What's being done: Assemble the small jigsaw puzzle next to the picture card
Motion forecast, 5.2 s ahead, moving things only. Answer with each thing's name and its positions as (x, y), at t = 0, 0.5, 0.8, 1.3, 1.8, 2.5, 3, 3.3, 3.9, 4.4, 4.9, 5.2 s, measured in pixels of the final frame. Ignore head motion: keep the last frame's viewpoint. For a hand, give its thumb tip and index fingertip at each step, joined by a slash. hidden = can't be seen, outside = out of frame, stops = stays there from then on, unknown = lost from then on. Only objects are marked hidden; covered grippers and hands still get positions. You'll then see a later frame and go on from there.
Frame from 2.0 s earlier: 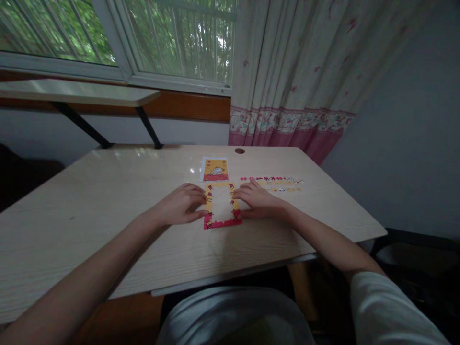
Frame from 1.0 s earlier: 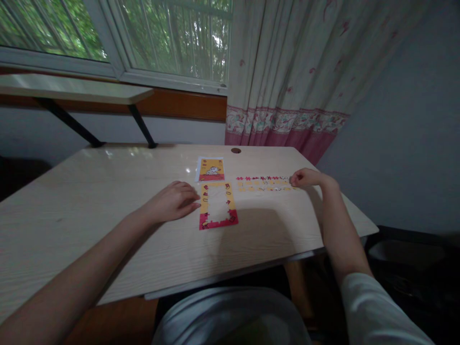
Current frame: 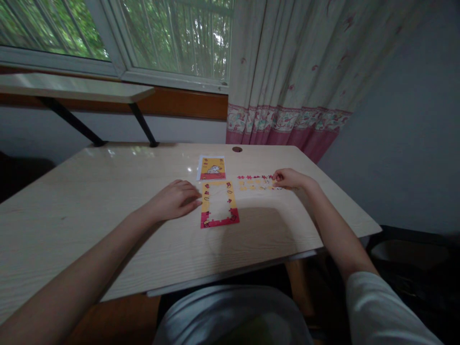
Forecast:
yellow jigsaw piece: (252, 189) (252, 189) (252, 189) (252, 189) (252, 189) (253, 190) (222, 204) (221, 204) (226, 195) (220, 191) (212, 188) (211, 189)
right hand: (275, 186)/(275, 182) (275, 186)/(273, 183) (275, 186)/(274, 182) (273, 184)/(273, 182) (256, 186)/(255, 188) (255, 191)/(254, 189) (221, 208)/(220, 204) (222, 201)/(224, 195) (226, 197)/(227, 192) (221, 192)/(221, 189) (213, 189)/(215, 186) (211, 189)/(212, 186)

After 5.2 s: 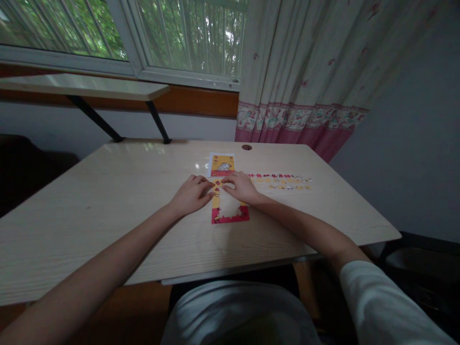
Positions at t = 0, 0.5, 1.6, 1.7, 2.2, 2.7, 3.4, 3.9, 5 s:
right hand: (222, 186)/(222, 183) (224, 184)/(221, 183) (239, 184)/(236, 179) (240, 186)/(237, 180) (239, 188)/(237, 181) (240, 188)/(238, 182) (255, 174)/(251, 171) (269, 178)/(267, 179) (264, 183)/(264, 183)

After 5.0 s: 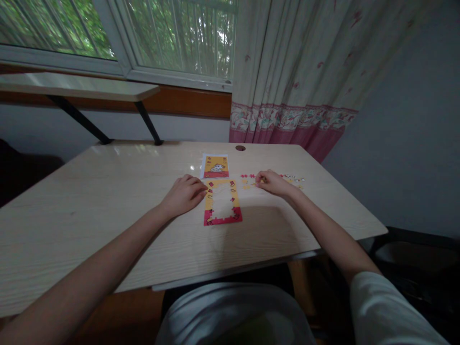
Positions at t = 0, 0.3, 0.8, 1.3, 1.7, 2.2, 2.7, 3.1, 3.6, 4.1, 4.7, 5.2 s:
yellow jigsaw piece: (254, 184) (241, 186) (228, 196) (225, 194) (228, 195) (232, 186) (223, 184) stops
left hand: (206, 192)/(207, 191) (218, 194)/(218, 193) (226, 201)/(226, 196) (221, 197)/(221, 193) (222, 200)/(223, 191) (204, 189)/(209, 184) (204, 190)/(214, 187) (206, 188)/(214, 186) stops
right hand: (257, 184)/(257, 184) (242, 185)/(242, 184) (228, 198)/(230, 195) (230, 195)/(231, 194) (231, 195)/(232, 196) (234, 184)/(235, 185) (227, 185)/(227, 186) (227, 184)/(227, 186) (227, 184)/(227, 185) (227, 184)/(225, 185) (226, 186)/(226, 187) (233, 185)/(232, 180)

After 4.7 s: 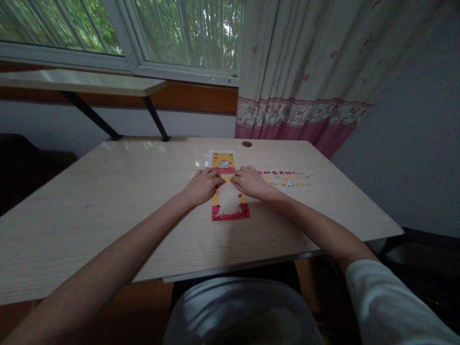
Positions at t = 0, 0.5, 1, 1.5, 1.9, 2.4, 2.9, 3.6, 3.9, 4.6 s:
yellow jigsaw piece: hidden hidden hidden hidden hidden (293, 177) (292, 178) (279, 170) (240, 189) (237, 190)
left hand: (218, 185)/(224, 184) (217, 185)/(224, 182) (222, 187)/(224, 183) (217, 185)/(221, 180) (209, 180)/(213, 178) (207, 182)/(212, 179) (208, 182)/(212, 179) (220, 183)/(225, 184) (236, 191)/(236, 193) (234, 190)/(233, 193)
right hand: (233, 182)/(233, 184) (240, 182)/(240, 177) (239, 184)/(238, 179) (247, 176)/(244, 173) (290, 173)/(288, 174) (293, 178)/(291, 177) (294, 181)/(292, 178) (276, 174)/(276, 170) (239, 191)/(239, 186) (238, 193)/(237, 188)

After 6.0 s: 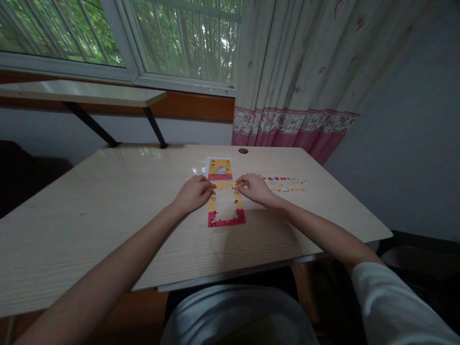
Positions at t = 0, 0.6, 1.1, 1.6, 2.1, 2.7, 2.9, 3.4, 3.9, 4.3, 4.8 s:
left hand: (211, 190)/(214, 189) (222, 192)/(225, 188) (225, 193)/(228, 189) (214, 188)/(218, 184) (206, 190)/(214, 192) stops
right hand: (237, 186)/(236, 184) (234, 188)/(232, 185) (233, 186)/(232, 187) (239, 184)/(235, 185) (238, 188)/(231, 189) (238, 187)/(233, 187) (254, 177)/(251, 178) (285, 185)/(284, 186) (281, 187)/(277, 184) stops

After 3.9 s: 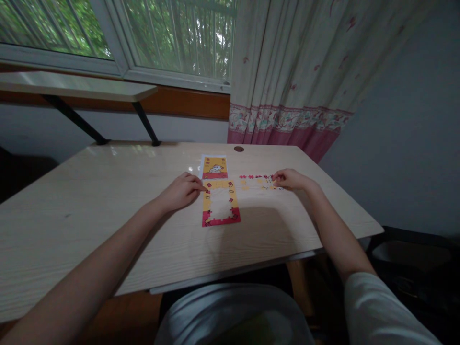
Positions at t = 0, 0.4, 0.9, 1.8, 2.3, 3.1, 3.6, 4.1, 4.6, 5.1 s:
right hand: (276, 185)/(273, 182) (277, 185)/(275, 181) (278, 185)/(277, 182) (304, 181)/(304, 180) (303, 181)/(304, 181) (290, 180)/(290, 180) (270, 178)/(268, 178) (251, 183)/(242, 185) (260, 179)/(253, 179) (301, 178)/(299, 178)

